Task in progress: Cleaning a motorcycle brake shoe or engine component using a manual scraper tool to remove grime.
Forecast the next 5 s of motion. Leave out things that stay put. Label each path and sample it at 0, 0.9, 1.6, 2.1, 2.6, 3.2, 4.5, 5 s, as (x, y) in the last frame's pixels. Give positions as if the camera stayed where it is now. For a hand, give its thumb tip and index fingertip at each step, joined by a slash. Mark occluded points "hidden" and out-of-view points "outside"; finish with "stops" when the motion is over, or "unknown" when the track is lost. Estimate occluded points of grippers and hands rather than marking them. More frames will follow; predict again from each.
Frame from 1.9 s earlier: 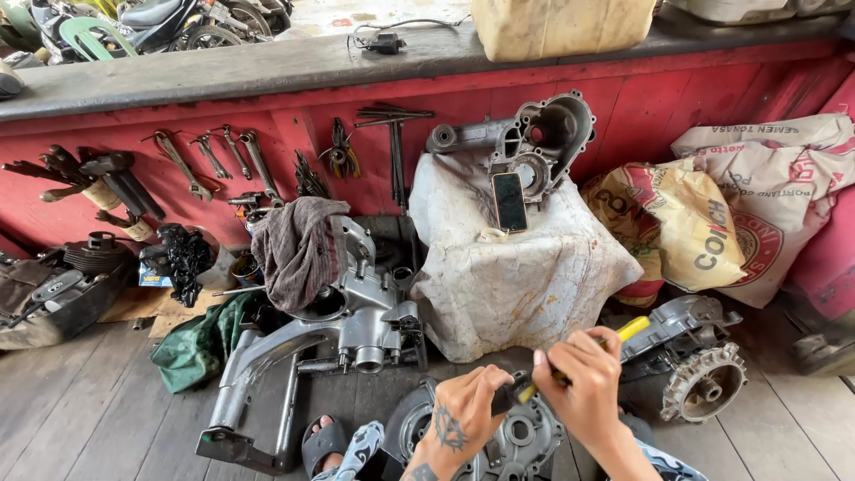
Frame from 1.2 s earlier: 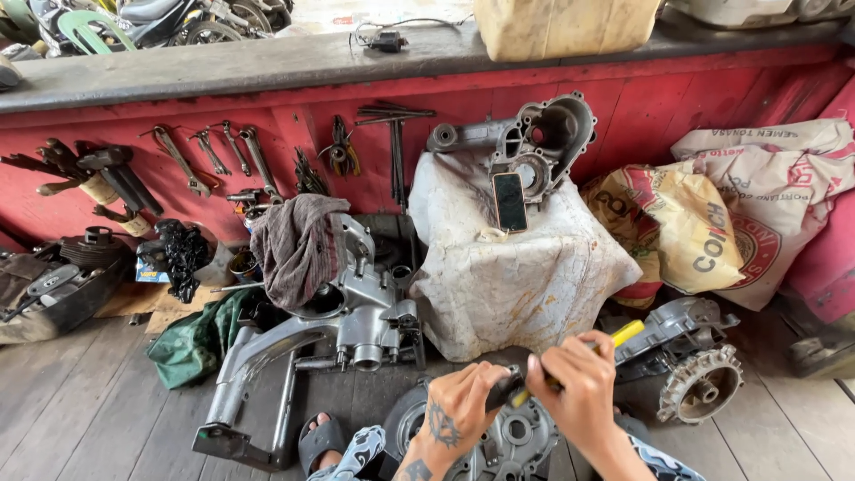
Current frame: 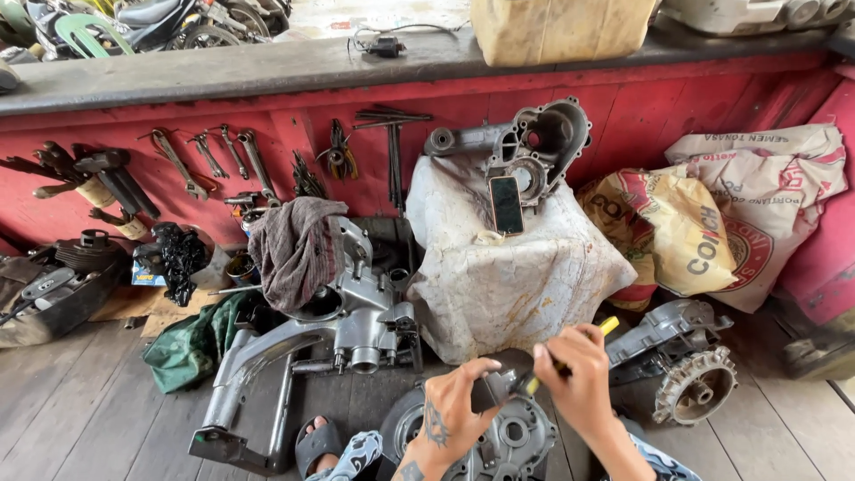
curved silver brake shoe: (492, 387) (493, 374) (498, 447) (486, 446) (483, 443) (485, 444) (470, 404) (472, 366)
yellow-handled wire brush: (572, 355) (551, 364) (583, 358) (582, 360) (578, 365) (585, 358) (549, 360) (550, 366)
left hand: (505, 398)/(494, 363) (499, 368)/(493, 347) (497, 367)/(510, 421) (501, 375)/(507, 429) (495, 371)/(505, 411) (502, 375)/(507, 428) (456, 340)/(476, 366) (426, 340)/(454, 335)
right hand: (537, 345)/(538, 366) (522, 351)/(529, 373) (550, 345)/(564, 377) (548, 354)/(554, 385) (541, 362)/(552, 393) (551, 354)/(562, 377) (519, 362)/(522, 376) (525, 351)/(525, 340)

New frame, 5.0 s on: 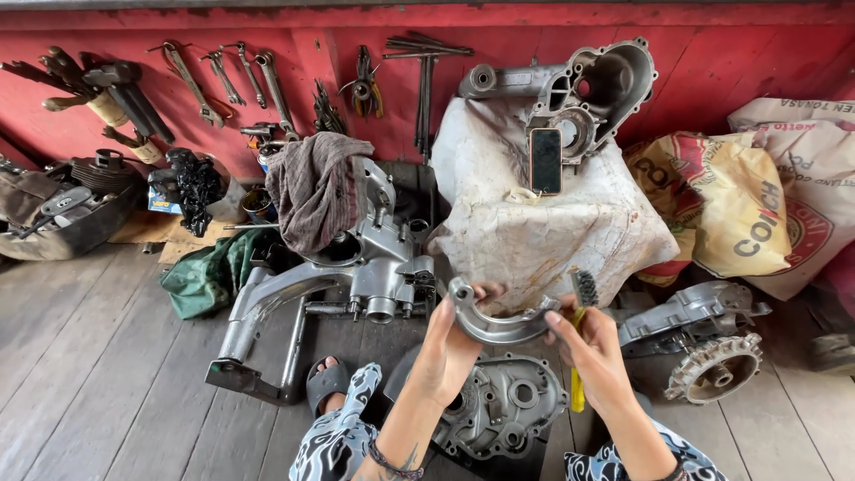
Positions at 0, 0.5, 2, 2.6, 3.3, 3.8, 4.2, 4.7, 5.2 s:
curved silver brake shoe: (497, 330) (511, 348) (519, 328) (511, 329) (498, 333) (500, 333) (499, 338) (505, 342) (519, 355)
yellow-handled wire brush: (578, 337) (598, 338) (606, 341) (595, 340) (596, 340) (619, 328) (613, 333) (645, 315) (599, 344)
left hand: (453, 299)/(483, 297) (456, 332)/(543, 298) (504, 386)/(516, 287) (503, 393)/(516, 293) (511, 403)/(504, 280) (512, 410)/(500, 274) (516, 411)/(499, 271) (545, 405)/(510, 275) (523, 392)/(521, 289)
right hand: (553, 319)/(553, 307) (564, 319)/(567, 315) (530, 365)/(557, 360) (525, 361)/(547, 351) (525, 339)/(553, 342) (544, 320)/(576, 328) (540, 327)/(571, 329) (587, 303)/(618, 308) (532, 335)/(565, 338)

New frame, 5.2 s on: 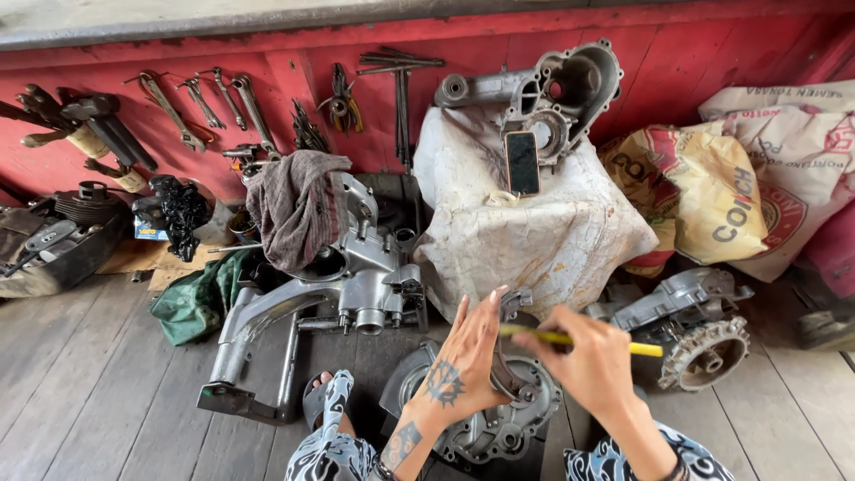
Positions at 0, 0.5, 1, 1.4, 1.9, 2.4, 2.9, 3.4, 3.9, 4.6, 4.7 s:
curved silver brake shoe: (502, 358) (481, 334) (480, 336) (482, 336) (503, 351) (502, 352) (508, 361) (503, 375) (462, 334) (483, 352) (485, 350)
yellow-handled wire brush: (578, 341) (561, 352) (575, 355) (573, 357) (589, 341) (591, 336) (573, 319) (568, 344) (581, 316) (593, 319) (580, 324)
left hand: (510, 395)/(498, 293) (509, 376)/(468, 279) (508, 380)/(472, 283) (514, 388)/(469, 278) (520, 406)/(501, 294) (519, 400)/(501, 293) (540, 434)/(493, 288) (528, 443)/(528, 305) (468, 385)/(504, 299) (499, 399)/(508, 301) (503, 400)/(510, 301)
right hand: (514, 337)/(546, 338) (508, 352)/(543, 350) (524, 365)/(553, 359) (521, 363)/(554, 360) (536, 335)/(545, 327) (537, 326)/(551, 324) (534, 323)/(559, 330) (550, 327)/(560, 339) (557, 327)/(576, 287) (542, 320)/(551, 318) (530, 330)/(540, 328)

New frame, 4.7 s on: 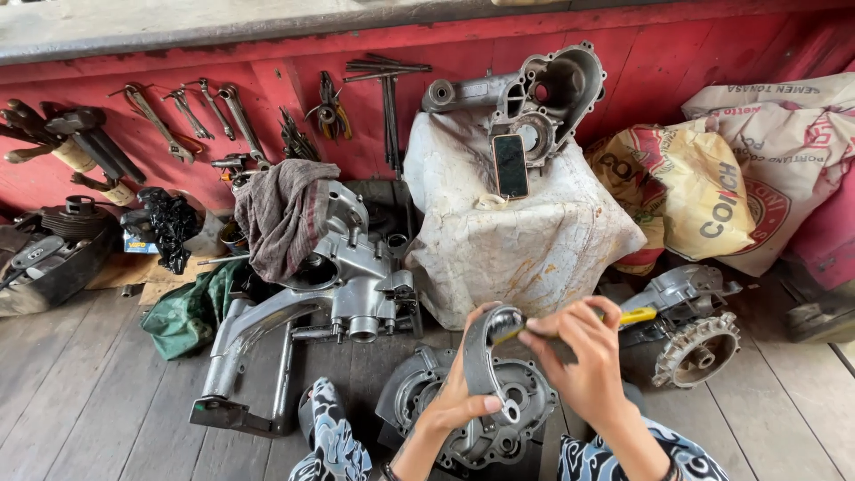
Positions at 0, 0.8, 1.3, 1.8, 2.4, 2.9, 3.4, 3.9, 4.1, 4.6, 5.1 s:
curved silver brake shoe: (478, 354) (478, 358) (482, 356) (472, 344) (477, 354) (478, 351) (470, 349) (466, 393) (474, 459) outside outside
yellow-handled wire brush: (572, 326) (570, 326) (567, 325) (571, 342) (564, 341) (572, 335) (558, 332) (566, 395) (578, 458) outside outside
left hand: (496, 404)/(502, 305) (497, 393)/(492, 306) (501, 394)/(493, 303) (479, 382)/(496, 309) (461, 352)/(493, 365) (469, 344)/(512, 345) (451, 345)/(505, 343) (472, 428)/(487, 327) outside/(499, 389) outside outside
right hand: (523, 333)/(532, 331) (525, 334)/(532, 328) (530, 334)/(541, 327) (529, 336)/(541, 331) (514, 352)/(521, 352) (517, 340)/(525, 344) (516, 338)/(530, 334) (525, 376)/(541, 388) (540, 430)/(549, 444) outside outside

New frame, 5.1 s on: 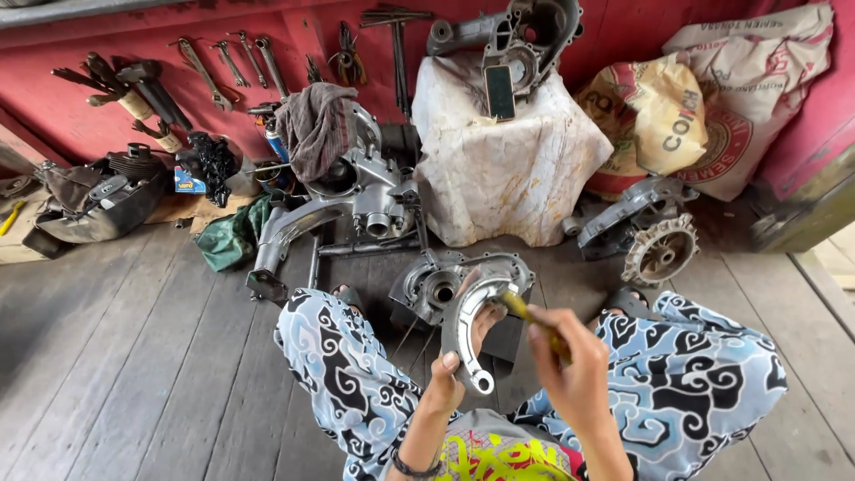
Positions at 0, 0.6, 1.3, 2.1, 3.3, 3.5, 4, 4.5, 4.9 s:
curved silver brake shoe: (461, 325) (488, 350) (520, 331) (549, 308) (580, 345) (573, 344) (575, 341) (579, 351) (573, 353)
yellow-handled wire brush: (549, 334) (530, 395) (598, 345) (664, 227) (683, 256) (688, 247) (663, 281) (659, 283) (668, 257)
left hand: (451, 344)/(478, 325) (460, 371)/(513, 296) (520, 368)/(492, 297) (559, 331)/(539, 292) (591, 377)/(584, 332) (586, 373)/(578, 326) (588, 376)/(578, 329) (589, 386)/(580, 338) (588, 384)/(580, 334)
right hand: (533, 332)/(528, 314) (517, 391)/(511, 382) (558, 339)/(543, 318) (657, 265)/(626, 242) (622, 263)/(648, 285) (627, 254)/(654, 272) (605, 292)/(636, 312) (613, 294)/(634, 313) (618, 260)/(640, 274)

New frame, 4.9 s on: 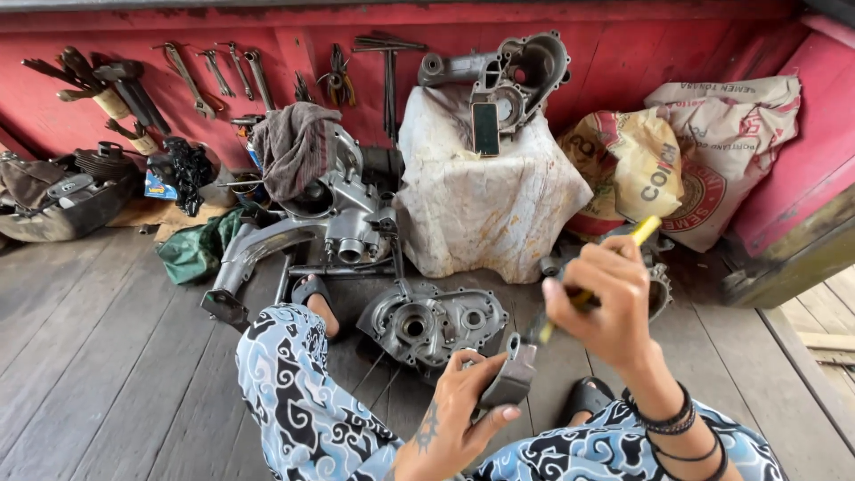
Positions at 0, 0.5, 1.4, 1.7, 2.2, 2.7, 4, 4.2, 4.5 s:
curved silver brake shoe: (508, 378) (511, 376) (504, 366) (501, 365) (495, 367) (498, 367) (496, 341) (495, 348) (491, 351)
yellow-handled wire brush: (596, 283) (611, 298) (604, 300) (609, 291) (614, 298) (611, 314) (575, 315) (579, 324) (572, 325)
left hand: (520, 410)/(517, 359) (522, 407)/(514, 363) (516, 399)/(504, 347) (515, 396)/(503, 348) (514, 399)/(499, 347) (517, 392)/(496, 352) (523, 374)/(496, 332) (524, 376)/(508, 342) (520, 378)/(473, 334)
right hand: (550, 285)/(571, 299) (568, 293)/(588, 320) (549, 294)/(565, 327) (556, 284)/(574, 308) (558, 289)/(579, 319) (557, 294)/(577, 328) (524, 303)/(540, 340) (528, 311)/(547, 342) (521, 313)/(542, 347)

